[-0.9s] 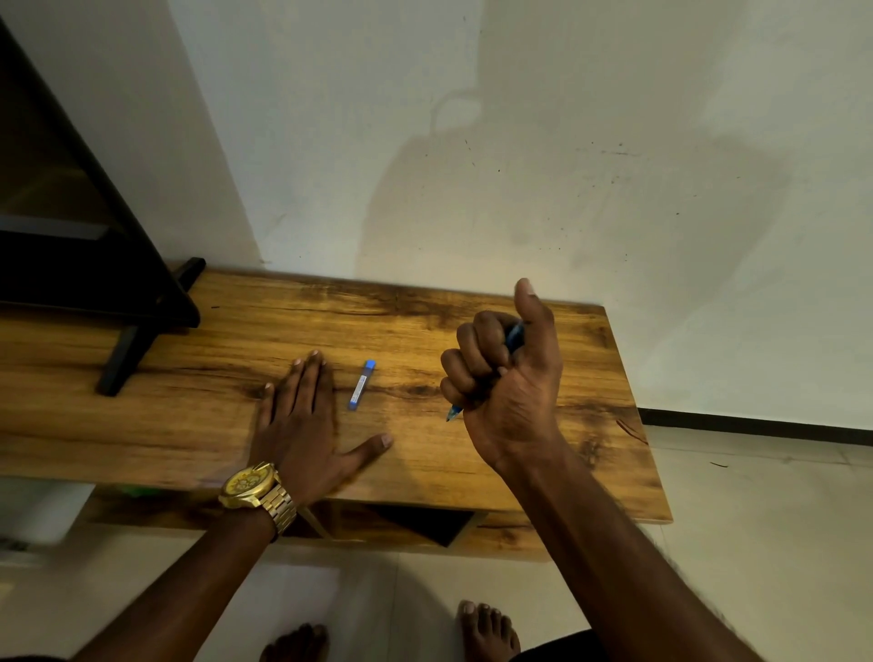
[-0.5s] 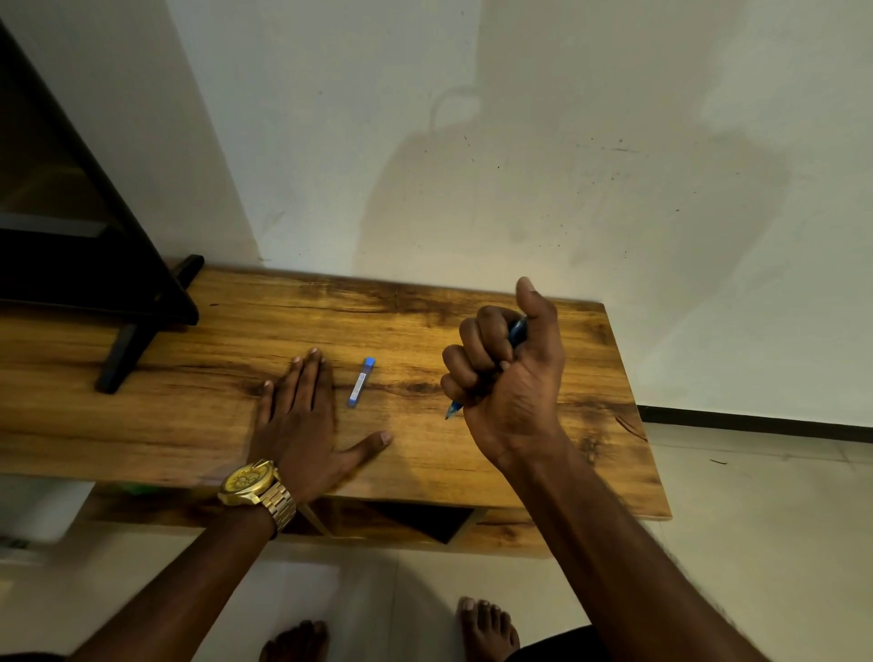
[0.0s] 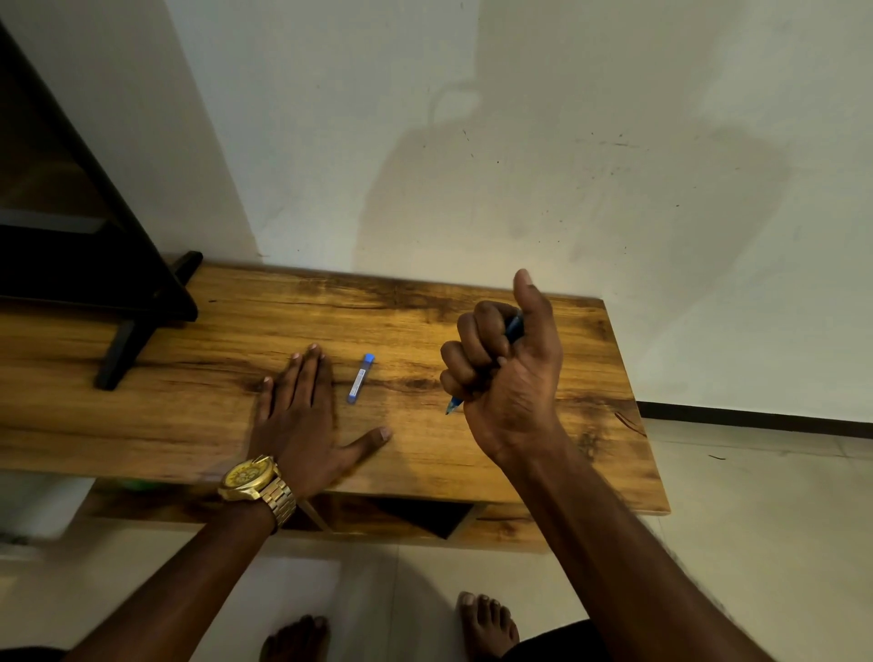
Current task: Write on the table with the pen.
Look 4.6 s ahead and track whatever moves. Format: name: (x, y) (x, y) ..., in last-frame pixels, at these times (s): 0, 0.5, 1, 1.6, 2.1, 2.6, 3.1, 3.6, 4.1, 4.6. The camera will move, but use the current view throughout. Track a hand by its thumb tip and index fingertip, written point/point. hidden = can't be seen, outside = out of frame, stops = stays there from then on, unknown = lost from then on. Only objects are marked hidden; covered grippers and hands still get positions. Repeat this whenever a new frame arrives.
blue mechanical pencil: (486, 363) (483, 363) (488, 363) (508, 354) (516, 355) stops
right hand: (510, 281)/(504, 358) (505, 285)/(502, 359) (520, 285)/(517, 357) (563, 299)/(545, 352) (569, 304)/(557, 355) (572, 304)/(558, 353) (570, 303)/(557, 352) (576, 302)/(557, 353) stops

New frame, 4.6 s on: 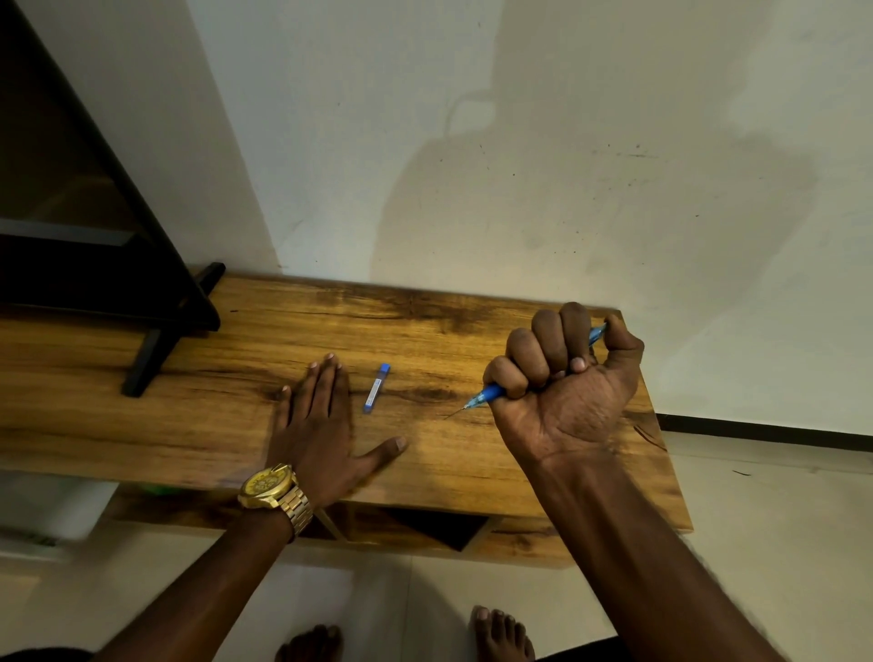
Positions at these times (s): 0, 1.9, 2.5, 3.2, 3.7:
blue mechanical pencil: (536, 367) (542, 370) (517, 382) (460, 354) (442, 404)
left hand: (402, 437)/(338, 359) (441, 409)/(400, 436) (448, 415)/(408, 439) (401, 397)/(375, 354) (393, 432)/(339, 351)
right hand: (595, 315)/(575, 366) (602, 323)/(586, 371) (568, 330)/(556, 377) (451, 352)/(444, 349) (432, 395)/(448, 390)

